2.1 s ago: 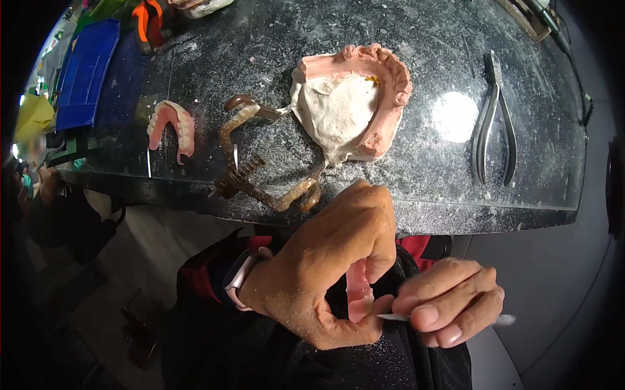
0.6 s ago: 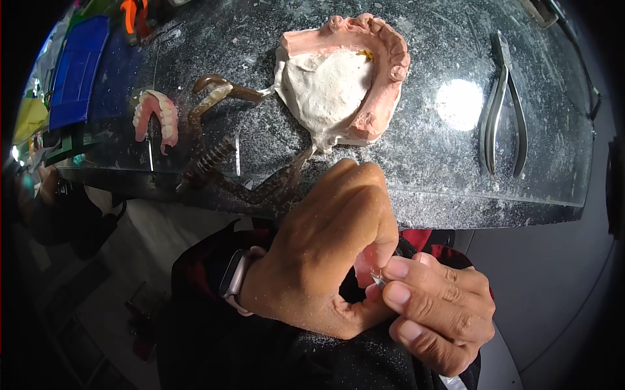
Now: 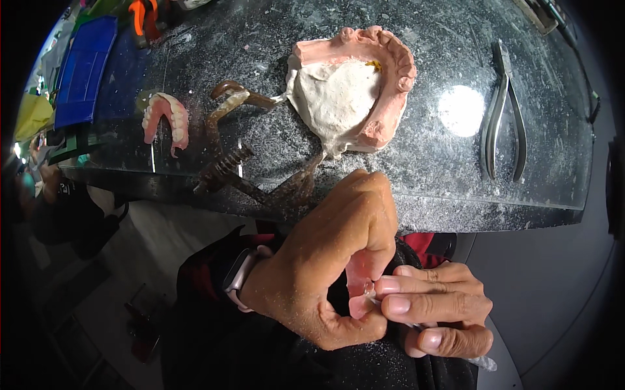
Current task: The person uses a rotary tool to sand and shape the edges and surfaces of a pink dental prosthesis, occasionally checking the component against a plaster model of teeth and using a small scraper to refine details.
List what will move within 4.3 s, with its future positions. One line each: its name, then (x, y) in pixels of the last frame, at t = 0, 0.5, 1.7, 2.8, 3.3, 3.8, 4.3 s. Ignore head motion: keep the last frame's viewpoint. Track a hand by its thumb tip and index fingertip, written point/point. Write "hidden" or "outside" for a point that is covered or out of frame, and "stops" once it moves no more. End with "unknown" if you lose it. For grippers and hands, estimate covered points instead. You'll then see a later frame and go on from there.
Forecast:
pink dental prosthesis: (360, 284) (356, 288) (353, 311) (432, 276) (437, 277) (434, 257) (419, 263)
small metal scraper: (430, 332) (428, 335) (478, 288) (489, 301) (501, 300) (537, 280) (464, 300)
left hand: (393, 312)/(371, 275) (396, 298)/(370, 273) (394, 319)/(374, 285) (414, 286)/(422, 261) (407, 281)/(421, 269) (408, 274)/(414, 269) (406, 265)/(391, 272)
right hand: (403, 350)/(429, 335) (393, 347)/(410, 332) (445, 300)/(462, 274) (452, 303)/(467, 308) (437, 313)/(480, 319) (495, 332)/(534, 298) (425, 308)/(460, 296)

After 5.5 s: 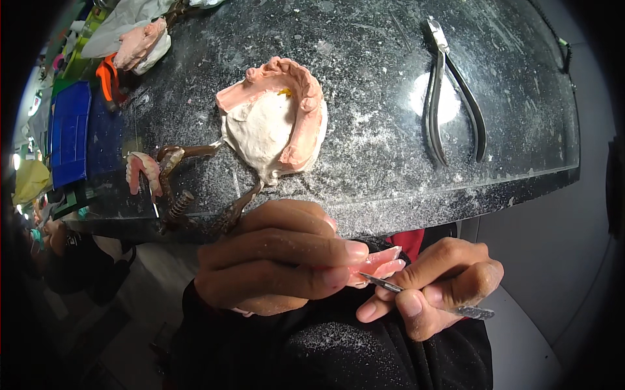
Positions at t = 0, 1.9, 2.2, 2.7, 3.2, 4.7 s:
pink dental prosthesis: (371, 268) (362, 264) (369, 261) (370, 257) (372, 264) (318, 382)
small metal scraper: (426, 298) (468, 279) (463, 263) (446, 227) (592, 244) hidden
left hand: (351, 278)/(348, 274) (330, 270)/(331, 261) (347, 275)/(339, 268) (351, 268)/(342, 264) (379, 274)/(351, 271) (318, 347)/outside
right hand: (392, 293)/(445, 296) (391, 288)/(433, 279) (390, 291)/(432, 286) (395, 278)/(447, 283) (498, 275)/(517, 253) unknown

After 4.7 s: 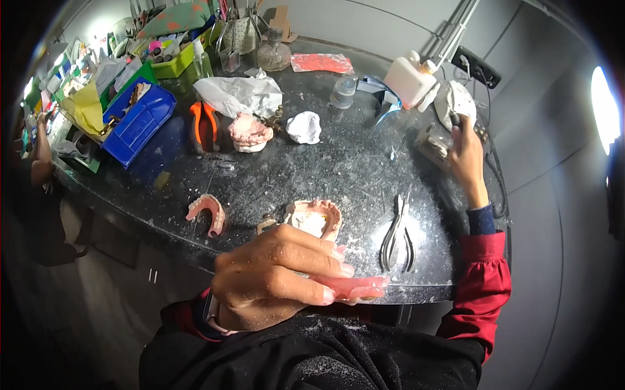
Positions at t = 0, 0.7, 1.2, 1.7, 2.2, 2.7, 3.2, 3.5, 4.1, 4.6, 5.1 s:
pink dental prosthesis: (350, 288) (397, 268) (391, 267) (388, 269) (387, 268) (384, 264) (381, 263) (379, 258) (373, 246) (371, 245) (366, 230)
corded rotary handpiece: (457, 127) (427, 204) (417, 213) (423, 218) (426, 219) (427, 219) (429, 212) (432, 208) (444, 193) stops
left hand: (343, 289)/(322, 289) (378, 270)/(375, 258) (376, 270)/(362, 260) (379, 276)/(365, 261) (378, 279)/(359, 261) (370, 268)/(348, 259) (375, 265)/(351, 257) (373, 260)/(346, 257) (364, 244)/(343, 248) (363, 245)/(345, 245) (357, 234)/(346, 228)
right hand: (453, 128)/(457, 120) (437, 295)/(408, 240) (421, 295)/(392, 251) (428, 310)/(414, 252) (419, 315)/(416, 249) (402, 308)/(416, 245) (396, 302)/(420, 240) (394, 299)/(417, 234) (385, 265)/(433, 218) (388, 254)/(428, 206) (386, 261)/(430, 213)

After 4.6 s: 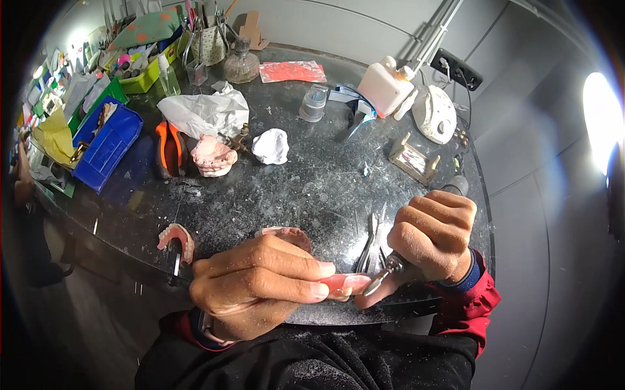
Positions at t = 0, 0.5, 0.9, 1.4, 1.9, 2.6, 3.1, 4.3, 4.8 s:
pink dental prosthesis: (340, 286) (333, 274) (327, 255) (286, 262) (288, 262) (285, 261) (285, 261) (295, 270) (298, 282)
corded rotary handpiece: (420, 236) (421, 238) (416, 259) (400, 256) (386, 249) (387, 243) (391, 242) (387, 242) (385, 247)
left hand: (333, 282)/(310, 292) (324, 276)/(310, 275) (340, 282)/(317, 245) (322, 291)/(307, 253) (327, 291)/(316, 260) (327, 288)/(315, 261) (326, 289)/(315, 257) (328, 306)/(320, 272) (326, 313)/(315, 280)
right hand: (360, 288)/(403, 241) (358, 297)/(405, 247) (359, 263)/(368, 253) (339, 313)/(390, 256) (325, 290)/(365, 248) (326, 280)/(371, 250) (331, 279)/(379, 253) (330, 304)/(376, 251) (344, 285)/(372, 256)

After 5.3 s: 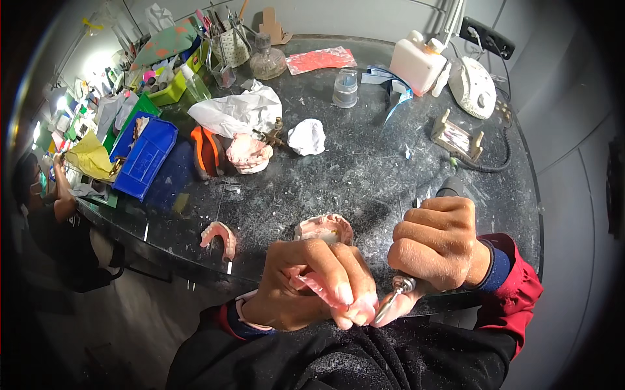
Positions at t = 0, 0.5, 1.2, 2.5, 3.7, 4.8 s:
corded rotary handpiece: (422, 249) (419, 247) (413, 256) (423, 239) (425, 244) (437, 232)
left hand: (346, 323)/(334, 295) (348, 321)/(343, 298) (335, 321)/(341, 304) (355, 319)/(344, 291) (346, 320)/(343, 309) (359, 317)/(351, 288)
right hand: (372, 305)/(406, 257) (369, 313)/(398, 258) (372, 314)/(399, 266) (371, 296)/(408, 253) (374, 306)/(404, 259) (378, 285)/(407, 234)

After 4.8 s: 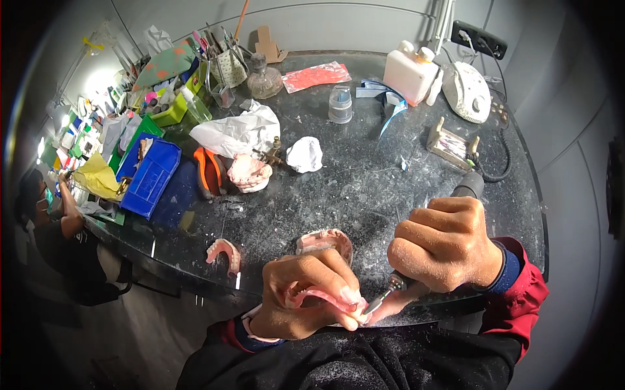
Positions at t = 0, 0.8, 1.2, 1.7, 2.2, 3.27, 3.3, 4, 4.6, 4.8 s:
pink dental prosthesis: (327, 299) (325, 303) (327, 312) (329, 317) (330, 313) (344, 265) (344, 264) (343, 271) stops
corded rotary handpiece: (430, 242) (427, 247) (426, 255) (421, 258) (423, 253) (418, 250) (416, 249) (415, 252) stops
left hand: (354, 326)/(345, 299) (354, 330)/(341, 301) (348, 332)/(341, 309) (348, 331)/(341, 312) (344, 321)/(340, 308) (350, 283)/(341, 233) (352, 283)/(344, 237) (354, 295)/(347, 250) (352, 287)/(350, 253) (351, 289)/(351, 257)
right hand: (374, 295)/(399, 245) (370, 301)/(401, 252) (378, 305)/(414, 266) (371, 313)/(410, 267) (373, 313)/(407, 272) (361, 300)/(389, 250) (359, 302)/(393, 253) (353, 301)/(398, 265) stops

